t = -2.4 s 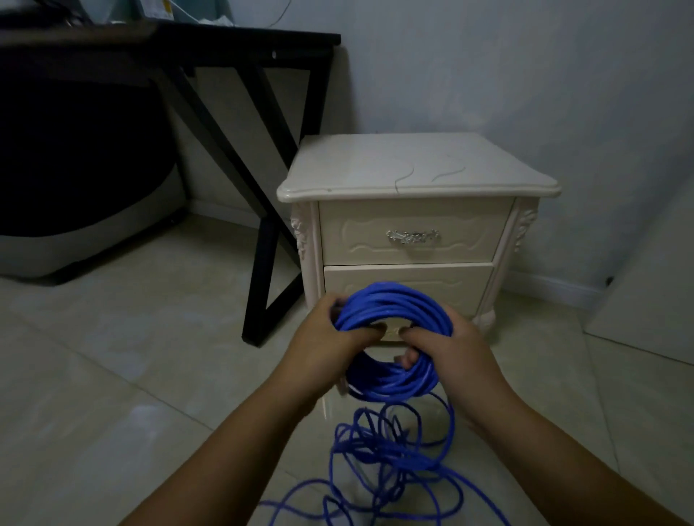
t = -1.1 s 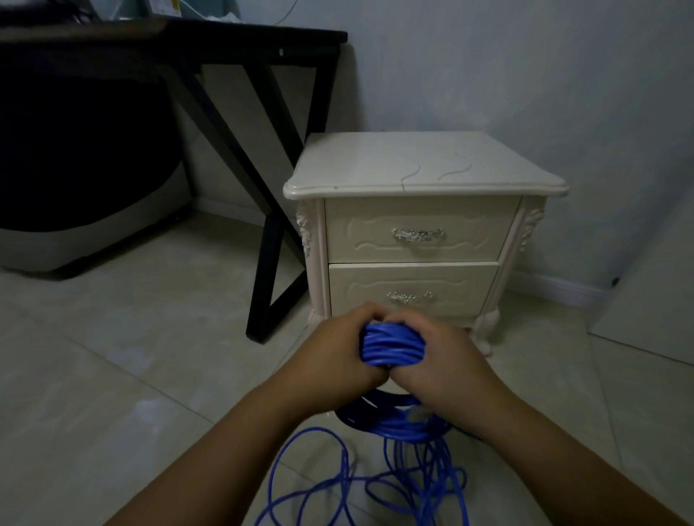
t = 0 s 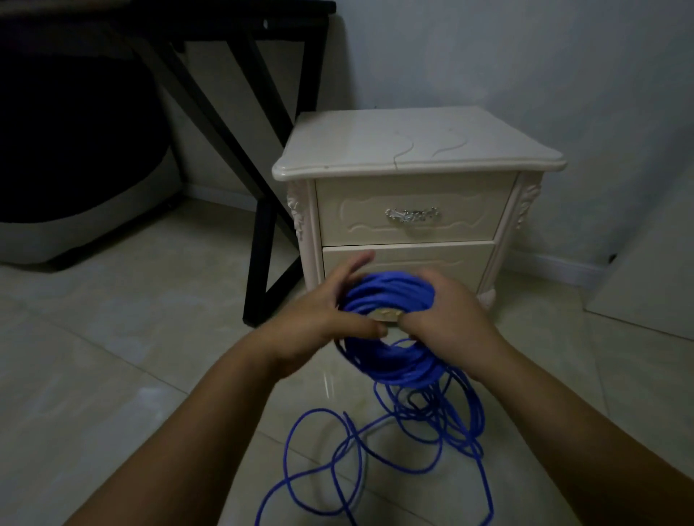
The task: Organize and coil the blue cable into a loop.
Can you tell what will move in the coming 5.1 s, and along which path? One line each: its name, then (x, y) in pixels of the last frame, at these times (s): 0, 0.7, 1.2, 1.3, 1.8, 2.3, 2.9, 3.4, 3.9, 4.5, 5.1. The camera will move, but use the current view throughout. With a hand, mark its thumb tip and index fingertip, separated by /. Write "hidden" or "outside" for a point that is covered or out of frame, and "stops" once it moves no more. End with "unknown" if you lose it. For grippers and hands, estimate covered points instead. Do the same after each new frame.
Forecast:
blue network cable: (393, 363) (371, 330) (386, 342) (380, 356) (394, 360) (365, 324) (381, 370) (380, 371) (385, 353) (382, 374) (374, 334)
left hand: (384, 341)/(385, 260) (349, 275)/(350, 260) (374, 291)/(369, 287) (375, 293)/(366, 272) (380, 295)/(380, 278) (345, 266)/(349, 266) (385, 336)/(392, 289) (371, 298)/(371, 281) (370, 290)/(372, 273) (381, 331)/(383, 309) (358, 275)/(352, 255)
right hand: (396, 323)/(388, 295) (375, 306)/(379, 288) (401, 314)/(405, 297) (396, 314)/(400, 297) (388, 304)/(393, 273) (416, 260)/(375, 264) (387, 331)/(370, 300) (379, 313)/(387, 288) (392, 312)/(394, 295) (387, 334)/(378, 314) (383, 299)/(393, 290)

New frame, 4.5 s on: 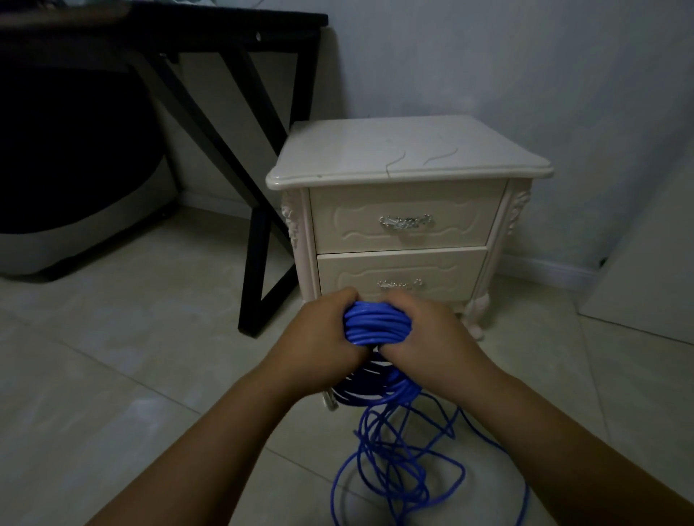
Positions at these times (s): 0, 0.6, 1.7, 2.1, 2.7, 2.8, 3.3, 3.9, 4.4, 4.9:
blue network cable: (376, 382) (367, 342) (376, 361) (350, 338) (385, 359) (376, 346) (372, 351) (374, 355) (375, 357) (362, 335)
left hand: (374, 338)/(376, 317) (351, 284)/(344, 264) (354, 306)/(353, 286) (335, 290)/(329, 276) (384, 369)/(392, 283) (382, 354)/(386, 307) (356, 304)/(349, 273) (372, 318)/(368, 272) (363, 298)/(364, 280) (346, 281)/(352, 281)
right hand: (380, 342)/(371, 322) (376, 307)/(385, 298) (367, 317)/(373, 279) (366, 312)/(377, 265) (390, 336)/(369, 290) (381, 341)/(359, 297) (378, 321)/(386, 284) (386, 321)/(379, 292) (372, 310)/(379, 270) (362, 306)/(389, 255)

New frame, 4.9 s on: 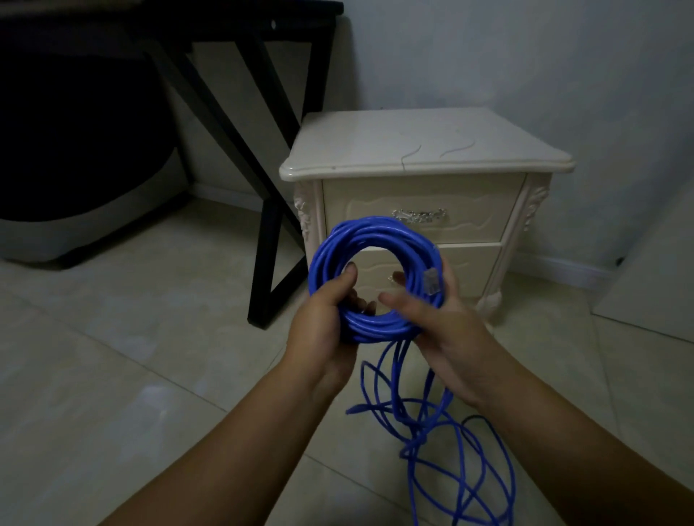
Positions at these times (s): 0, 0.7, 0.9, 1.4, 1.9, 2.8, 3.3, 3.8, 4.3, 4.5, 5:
blue network cable: (377, 329) (397, 364) (403, 362) (407, 345) (393, 366) (406, 348) (395, 351) (396, 341) (397, 349) (390, 380) (383, 344)
left hand: (361, 273)/(367, 274) (391, 331)/(388, 297) (385, 306)/(387, 279) (408, 326)/(392, 282) (375, 301)/(377, 296) (388, 302)/(388, 273) (378, 287)/(378, 269) (371, 282)/(370, 276) (382, 298)/(371, 262) (391, 338)/(397, 307) (358, 279)/(358, 266)
right hand: (380, 299)/(406, 248) (405, 318)/(378, 269) (399, 309)/(405, 253) (417, 299)/(424, 278) (388, 322)/(390, 281) (413, 292)/(415, 285) (390, 312)/(401, 269) (417, 280)/(399, 276) (411, 304)/(412, 270) (393, 333)/(379, 278) (387, 310)/(399, 279)

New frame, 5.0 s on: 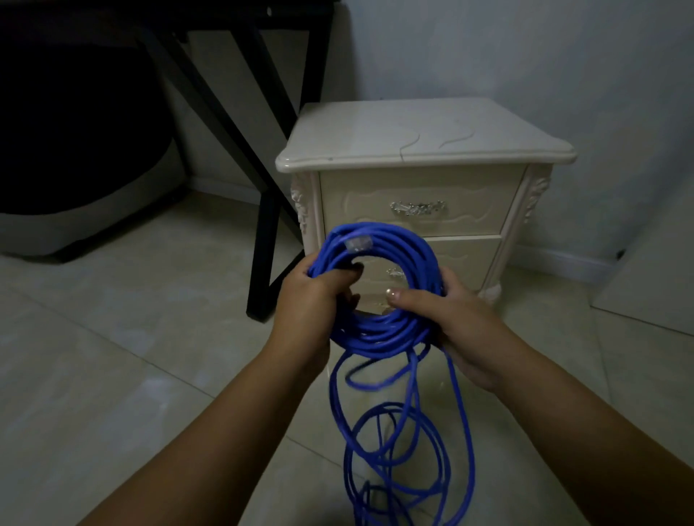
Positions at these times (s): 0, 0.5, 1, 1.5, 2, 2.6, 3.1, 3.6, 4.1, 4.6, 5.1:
blue network cable: (378, 336) (404, 335) (389, 355) (378, 325) (391, 363) (389, 330) (391, 335) (391, 364) (380, 327) (411, 326) (397, 365)
left hand: (353, 271)/(353, 258) (401, 310)/(373, 233) (382, 310)/(380, 285) (358, 265)/(352, 243) (386, 329)/(399, 276) (367, 279)/(364, 252) (378, 286)/(373, 274) (402, 327)/(401, 289) (364, 281)/(362, 255) (397, 319)/(375, 228) (394, 324)/(395, 296)
right hand: (382, 302)/(395, 272) (423, 292)/(424, 267) (397, 314)/(391, 281) (389, 294)/(396, 270) (387, 330)/(376, 285) (397, 300)/(394, 270) (399, 295)/(408, 273) (385, 319)/(382, 271) (389, 293)/(412, 262) (432, 283)/(433, 247) (397, 318)/(385, 272)

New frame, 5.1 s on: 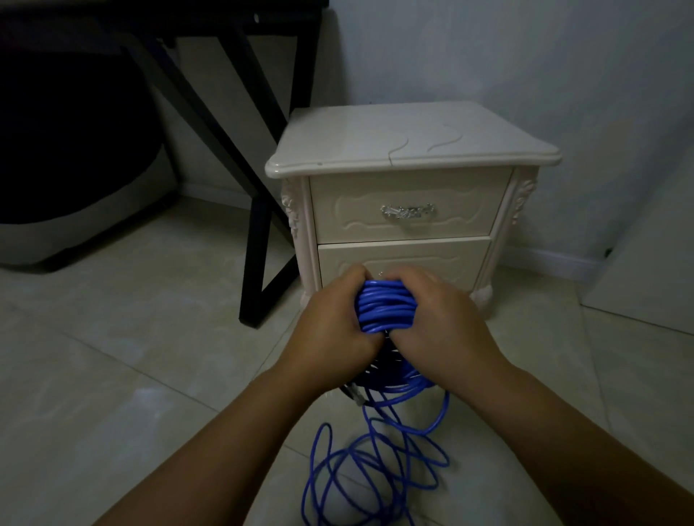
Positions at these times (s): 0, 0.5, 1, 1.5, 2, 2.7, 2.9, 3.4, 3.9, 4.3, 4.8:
blue network cable: (388, 369) (378, 339) (386, 343) (389, 349) (367, 329) (382, 366) (381, 367) (380, 341) (386, 339) (389, 348) (377, 352)
left hand: (385, 328)/(384, 300) (358, 280)/(346, 248) (371, 292)/(359, 258) (370, 295)/(363, 265) (353, 280)/(345, 269) (381, 339)/(385, 287) (387, 330)/(379, 299) (362, 301)/(361, 281) (373, 307)/(372, 275) (381, 352)/(382, 249) (360, 299)/(362, 273)
right hand: (388, 322)/(374, 276) (385, 294)/(388, 256) (391, 298)/(394, 268) (378, 304)/(387, 255) (410, 259)/(388, 240) (389, 329)/(369, 284) (388, 330)/(371, 280) (387, 297)/(398, 260) (396, 304)/(403, 281) (393, 325)/(389, 287) (373, 324)/(381, 276)

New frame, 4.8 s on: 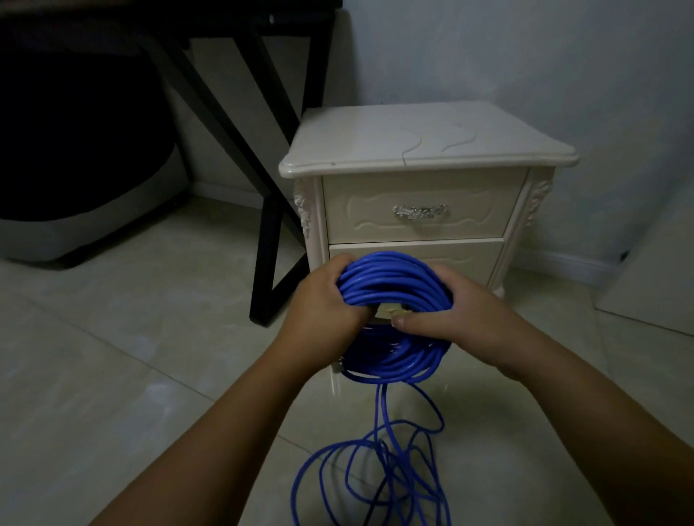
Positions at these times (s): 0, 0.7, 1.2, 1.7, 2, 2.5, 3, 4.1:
blue network cable: (393, 352) (393, 365) (383, 392) (367, 390) (366, 371) (376, 344) (387, 351) (387, 351)
left hand: (375, 299)/(378, 274) (382, 322)/(376, 270) (375, 335)/(376, 313) (365, 333)/(372, 307) (364, 317)/(364, 287) (355, 286)/(348, 259) (373, 301)/(358, 275) (378, 314)/(378, 293)
right hand: (389, 324)/(397, 277) (400, 315)/(401, 286) (381, 306)/(374, 312) (401, 294)/(399, 301) (367, 341)/(392, 278) (393, 290)/(381, 280) (401, 323)/(401, 297) (400, 314)/(405, 289)

